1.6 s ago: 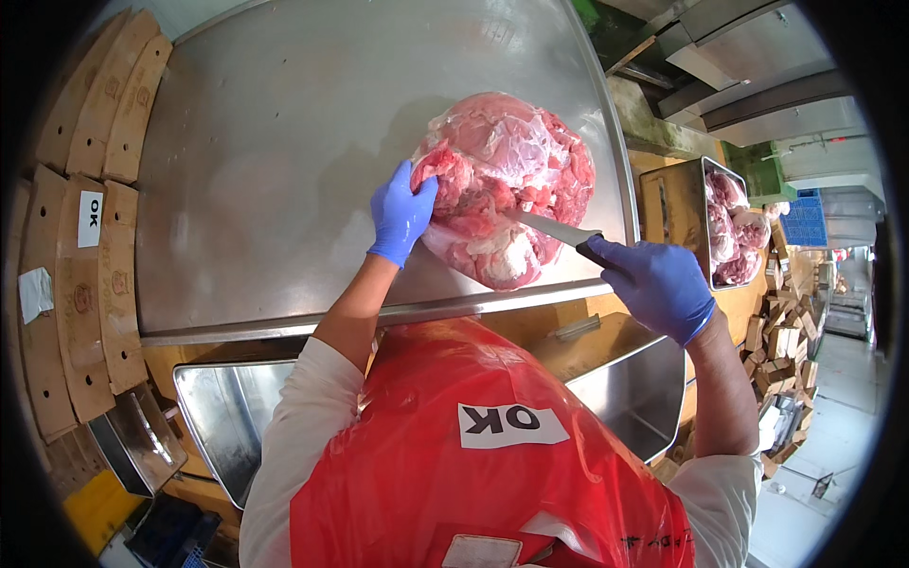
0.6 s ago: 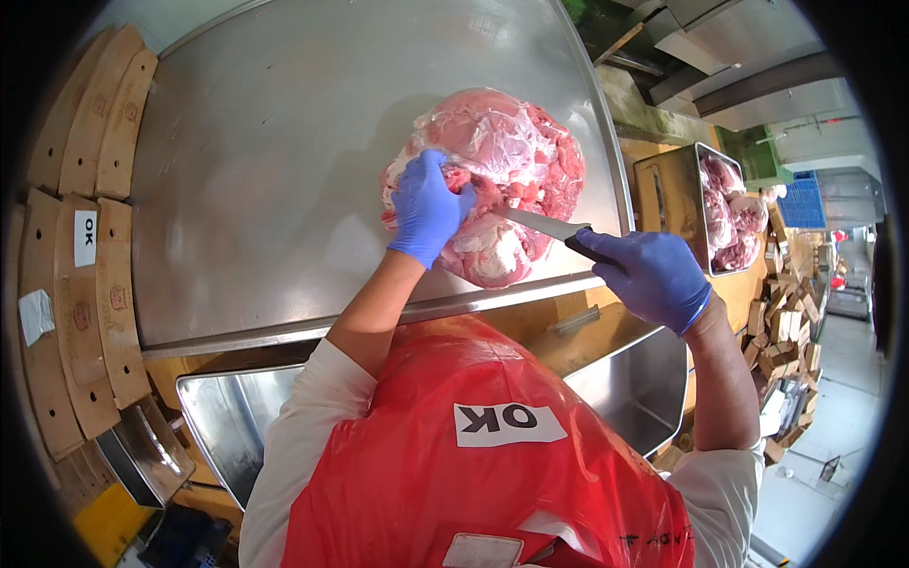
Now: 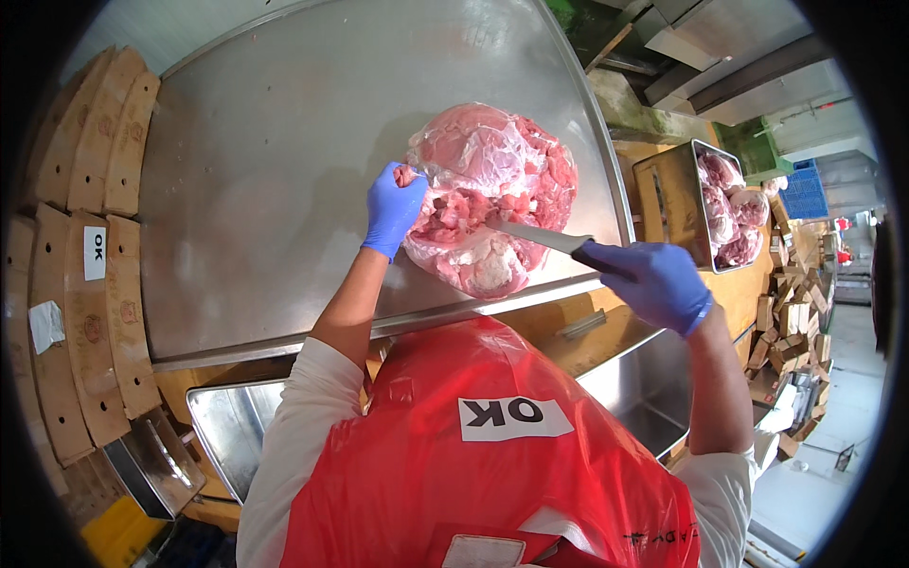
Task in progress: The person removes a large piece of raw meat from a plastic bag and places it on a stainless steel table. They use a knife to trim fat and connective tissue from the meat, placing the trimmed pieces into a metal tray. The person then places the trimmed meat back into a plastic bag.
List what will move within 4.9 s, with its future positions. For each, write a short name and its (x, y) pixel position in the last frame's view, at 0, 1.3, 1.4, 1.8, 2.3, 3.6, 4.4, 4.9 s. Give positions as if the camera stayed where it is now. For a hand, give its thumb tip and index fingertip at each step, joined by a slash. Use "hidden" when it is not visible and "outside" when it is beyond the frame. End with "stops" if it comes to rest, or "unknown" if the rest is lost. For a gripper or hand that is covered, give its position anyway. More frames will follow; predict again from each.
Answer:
large piece of raw meat: (489, 197) (481, 200) (483, 199) (478, 199) (475, 193) (472, 195) (473, 189) (468, 181)
black-handled knife: (571, 246) (553, 231) (556, 232) (565, 223) (578, 241) (556, 233) (560, 249) (547, 257)
left hand: (420, 178)/(409, 182) (432, 195)/(423, 198) (434, 198)/(426, 199) (436, 212)/(431, 209) (427, 214)/(424, 210) (440, 217)/(435, 213) (423, 212)/(424, 209) (415, 200)/(415, 199)
right hand: (610, 277)/(594, 250) (599, 249)/(598, 238) (601, 250)/(595, 236) (607, 242)/(590, 221) (609, 268)/(593, 241) (599, 257)/(582, 234) (590, 277)/(571, 252) (570, 288)/(558, 264)

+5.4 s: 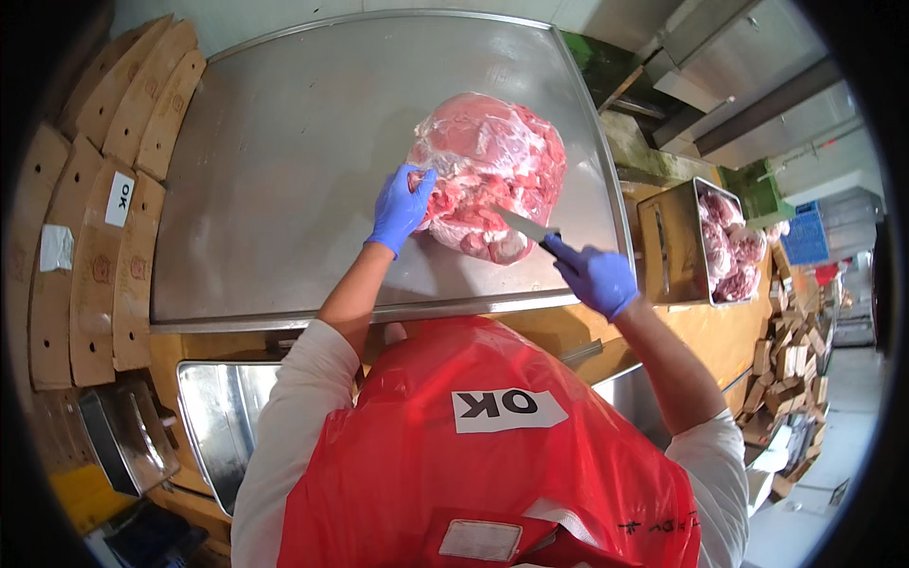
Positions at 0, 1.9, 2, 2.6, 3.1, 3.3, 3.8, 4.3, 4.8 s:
black-handled knife: (543, 237) (544, 232) (544, 231) (561, 198) (531, 165) (534, 165) (544, 169) (556, 200) (556, 230)
left hand: (436, 181)/(419, 173) (447, 188)/(447, 189) (446, 188)/(446, 190) (452, 213)/(449, 199) (459, 220)/(455, 206) (457, 220)/(453, 205) (453, 217)/(452, 203) (450, 215)/(452, 204) (436, 198)/(435, 193)
right hand: (561, 266)/(551, 239) (565, 258)/(555, 237) (565, 257)/(556, 237) (604, 223)/(590, 205) (571, 164)/(547, 157) (579, 162)/(558, 155) (588, 167)/(568, 157) (594, 213)/(570, 196) (587, 252)/(569, 228)

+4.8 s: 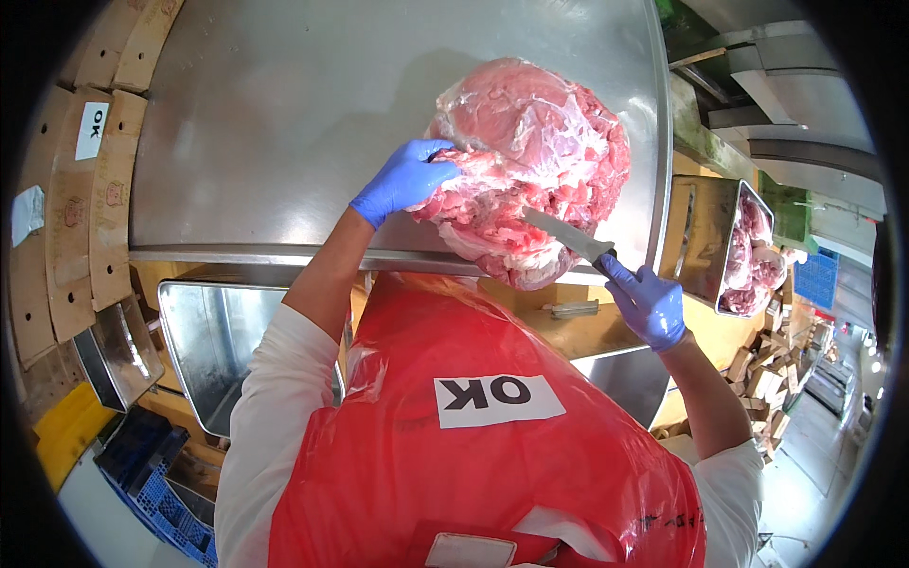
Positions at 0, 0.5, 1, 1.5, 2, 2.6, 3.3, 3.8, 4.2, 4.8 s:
black-handled knife: (591, 250) (581, 248) (594, 237) (583, 245) (568, 246) (630, 256) (615, 260) (582, 256) (566, 249) (628, 261)
left hand: (459, 169)/(459, 156) (458, 162)/(458, 150) (465, 166)/(466, 155) (457, 166)/(460, 158) (451, 166)/(450, 152) (465, 171)/(468, 165) (465, 181)/(467, 170) (450, 170)/(455, 159) (451, 178)/(454, 165) (473, 194)/(474, 182)
right hand: (615, 286)/(607, 258) (598, 281)/(593, 257) (625, 278)/(610, 245) (601, 273)/(591, 250) (581, 287)/(585, 261) (663, 309)/(654, 268) (628, 299)/(621, 268) (585, 292)/(591, 268) (560, 294)/(574, 264) (648, 303)/(640, 271)

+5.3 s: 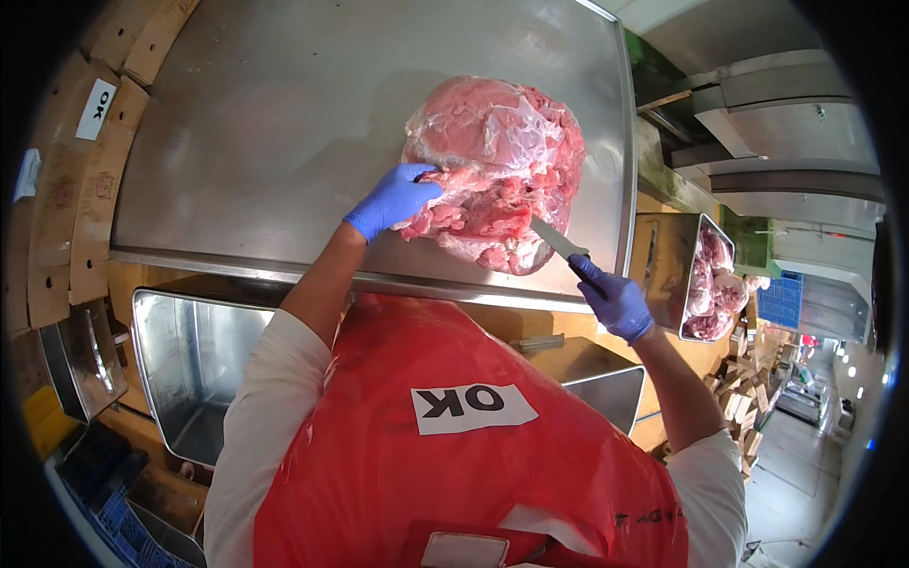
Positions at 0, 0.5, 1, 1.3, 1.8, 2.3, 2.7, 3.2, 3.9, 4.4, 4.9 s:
large piece of raw meat: (494, 172) (495, 175) (496, 179) (494, 177) (496, 171) (499, 173) (498, 172) (497, 172) (524, 181) (510, 178) (507, 181)
black-handled knife: (571, 253) (526, 233) (581, 277) (558, 273) (531, 257) (586, 256) (601, 252) (562, 266) (555, 271) (580, 273) (570, 271)
left hand: (440, 189)/(441, 182) (434, 178)/(434, 175) (438, 191)/(438, 185) (442, 194)/(445, 187) (438, 186)/(440, 184) (439, 201)/(444, 201) (441, 206)/(447, 204) (437, 203)/(441, 195) (483, 197)/(488, 170) (513, 190)/(518, 182) (495, 165)/(493, 156)
right hand: (583, 289)/(576, 259) (525, 283)/(536, 255) (593, 321)/(593, 289) (563, 314)/(565, 280) (530, 304)/(539, 277) (595, 305)/(595, 268) (623, 296)/(614, 265) (566, 301)/(567, 271) (557, 308)/(563, 280) (586, 308)/(586, 281) (577, 304)/(574, 277)

